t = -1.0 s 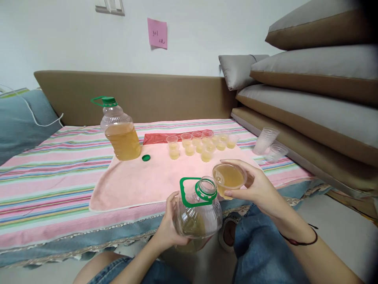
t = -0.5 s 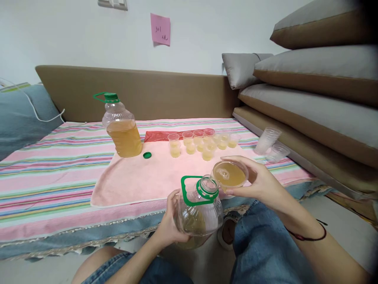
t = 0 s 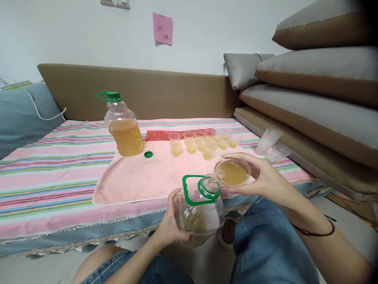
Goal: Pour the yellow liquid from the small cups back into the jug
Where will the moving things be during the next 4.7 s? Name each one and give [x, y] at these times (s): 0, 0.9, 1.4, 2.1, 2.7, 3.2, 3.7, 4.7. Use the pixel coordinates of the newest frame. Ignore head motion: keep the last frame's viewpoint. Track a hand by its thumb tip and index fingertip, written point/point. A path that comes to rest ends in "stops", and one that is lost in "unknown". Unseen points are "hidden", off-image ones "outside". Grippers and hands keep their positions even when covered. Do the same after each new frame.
small clear plastic cup: [232, 175] [232, 172] [231, 171] [231, 171] [230, 171] [229, 171] [227, 169] [222, 170]
right hand: [226, 190]/[221, 159] [226, 190]/[221, 159] [227, 186]/[221, 159] [226, 182]/[220, 160] [227, 181]/[217, 159] [227, 181]/[214, 159] [227, 178]/[212, 158] [221, 175]/[204, 163]

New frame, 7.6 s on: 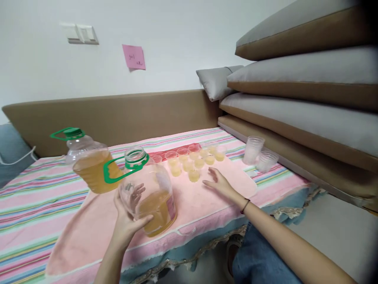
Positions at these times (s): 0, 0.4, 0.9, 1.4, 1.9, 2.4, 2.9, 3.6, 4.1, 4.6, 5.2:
open clear jug with green handle and pink label: [149, 194] [154, 198] [154, 200] [158, 205] [163, 210] [159, 213] [172, 232] [195, 274] [195, 272] stops
small clear plastic cup: [194, 171] [195, 174] [181, 159] [190, 182] [209, 208] [197, 228] [228, 211] [245, 238] [242, 237] [237, 236] [231, 236]
left hand: [153, 213]/[124, 183] [155, 218]/[136, 188] [155, 220]/[138, 191] unknown
right hand: [205, 179]/[209, 167] [188, 177]/[196, 169] [171, 164]/[179, 145] [177, 194]/[185, 162] [200, 219]/[206, 186] [189, 244]/[190, 204] [220, 227]/[220, 187] [233, 266]/[233, 208] [239, 253]/[228, 211] [242, 247]/[224, 213] [236, 244]/[215, 215]

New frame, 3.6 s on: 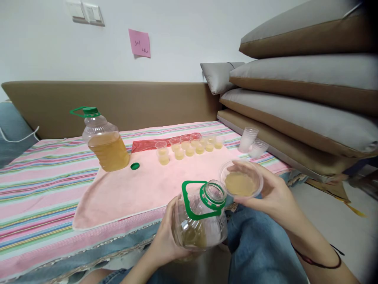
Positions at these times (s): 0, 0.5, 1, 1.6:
small clear plastic cup: [241, 181] [238, 182] [235, 182] [231, 180]
right hand: [232, 196]/[233, 164] [236, 192]/[230, 166] [238, 188]/[227, 166] [235, 186]/[222, 166]

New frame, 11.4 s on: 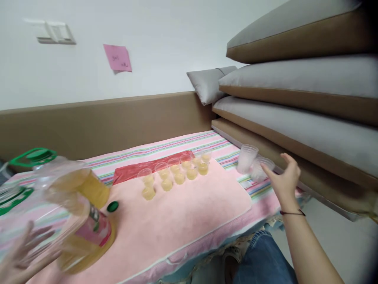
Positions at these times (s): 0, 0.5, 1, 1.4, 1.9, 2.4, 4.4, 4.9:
open clear jug with green handle and pink label: hidden [59, 237] [59, 238] [64, 226] stops
small clear plastic cup: [203, 165] [202, 168] [203, 173] [203, 177] [189, 209] hidden [191, 204] [191, 204]
small clear plastic cup: [148, 189] [148, 189] [148, 189] [148, 189] [148, 189] [147, 193] [178, 196] [180, 197]
right hand: [260, 163]/[277, 154] [202, 177]/[209, 167] unknown

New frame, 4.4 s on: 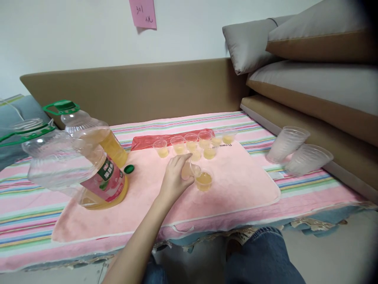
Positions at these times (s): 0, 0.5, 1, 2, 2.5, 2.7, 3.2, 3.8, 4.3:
small clear plastic cup: [190, 170] [191, 171] [191, 171] [191, 170] [193, 170] [191, 169] [201, 169] [334, 139] [316, 143]
left hand: [187, 176]/[192, 156] [188, 177]/[194, 157] [187, 176]/[195, 158] [188, 172]/[202, 160] [192, 170]/[202, 160] [195, 172]/[191, 154] [204, 178]/[191, 155] [199, 173]/[181, 150] [187, 166]/[171, 146]

